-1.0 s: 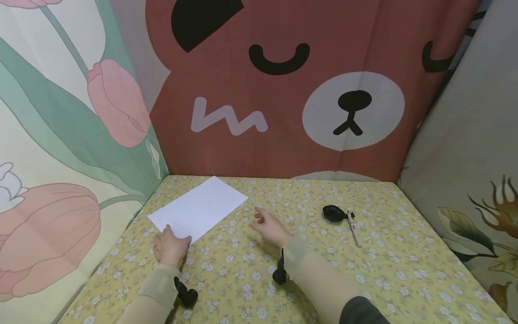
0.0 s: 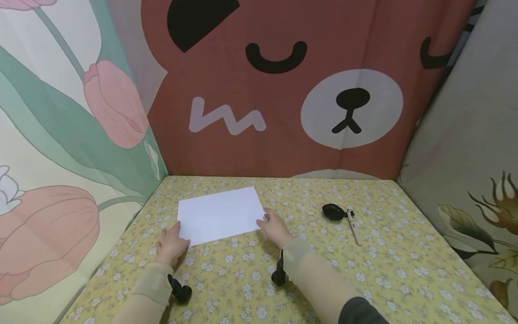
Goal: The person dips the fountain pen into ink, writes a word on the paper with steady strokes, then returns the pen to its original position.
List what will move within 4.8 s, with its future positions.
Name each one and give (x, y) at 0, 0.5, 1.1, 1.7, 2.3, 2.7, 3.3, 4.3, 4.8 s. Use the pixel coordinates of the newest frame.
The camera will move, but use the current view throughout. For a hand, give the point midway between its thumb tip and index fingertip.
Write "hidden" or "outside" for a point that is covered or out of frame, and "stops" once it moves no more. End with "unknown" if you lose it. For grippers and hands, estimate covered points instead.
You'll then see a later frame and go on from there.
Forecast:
white sheet of paper: (221, 215) (224, 217) (223, 216) (224, 215) (234, 218) (245, 220) (258, 222) (273, 223) (278, 223)
left hand: (185, 233) (190, 231) (195, 231) (199, 231) (211, 232) (221, 234) (234, 236) (249, 235) unknown
right hand: (263, 214) (267, 216) (268, 217) (266, 219) (275, 225) (287, 230) (302, 235) (317, 237) (322, 238)

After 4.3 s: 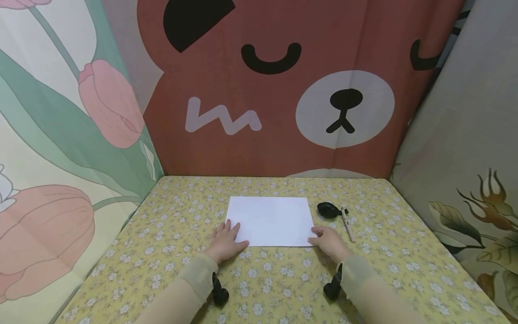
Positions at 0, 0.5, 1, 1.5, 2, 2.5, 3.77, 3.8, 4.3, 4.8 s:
slim fountain pen: (346, 225) (346, 225) (346, 225) (346, 225) (346, 225) (347, 221) (347, 223) (346, 221) (343, 215) (341, 214)
right hand: (312, 235) (317, 236) (318, 238) (320, 240) (320, 239) (341, 227) (351, 227) (350, 226) (345, 219) (342, 213)

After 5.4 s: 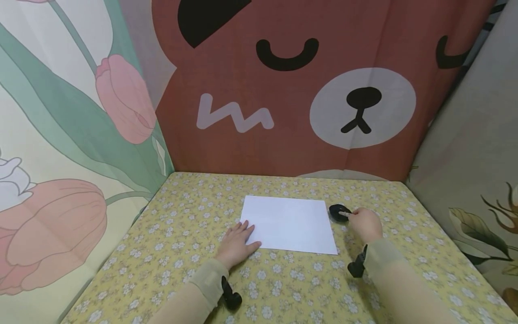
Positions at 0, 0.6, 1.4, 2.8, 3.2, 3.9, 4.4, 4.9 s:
slim fountain pen: (353, 216) (354, 215) (353, 216) (331, 211) (309, 213) (294, 217) stops
right hand: (354, 217) (355, 212) (350, 212) (324, 206) (301, 211) (284, 216) stops

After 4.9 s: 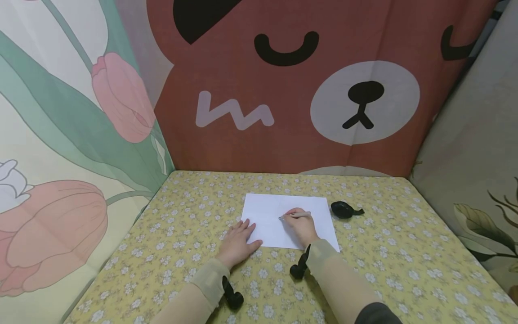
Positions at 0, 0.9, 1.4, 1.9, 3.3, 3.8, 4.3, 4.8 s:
slim fountain pen: (295, 215) (295, 216) (297, 216) (300, 216) (307, 217) (310, 216) stops
right hand: (286, 217) (286, 218) (287, 218) (291, 219) (298, 219) (300, 218) (302, 218) (304, 216)

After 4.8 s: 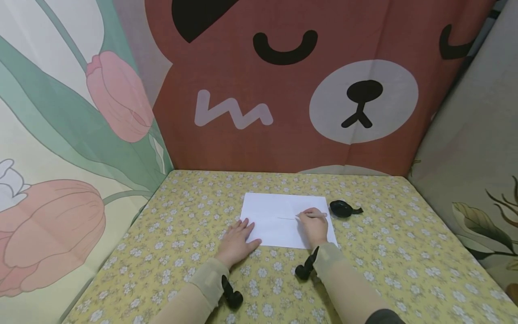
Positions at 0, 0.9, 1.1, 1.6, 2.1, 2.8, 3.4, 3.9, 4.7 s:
slim fountain pen: (312, 215) (302, 213) (302, 213) (301, 213) (301, 213) (301, 215) (301, 216) (300, 219) (297, 221)
right hand: (303, 215) (292, 213) (292, 212) (291, 213) (291, 214) (292, 217) (291, 220) (290, 223) (288, 227)

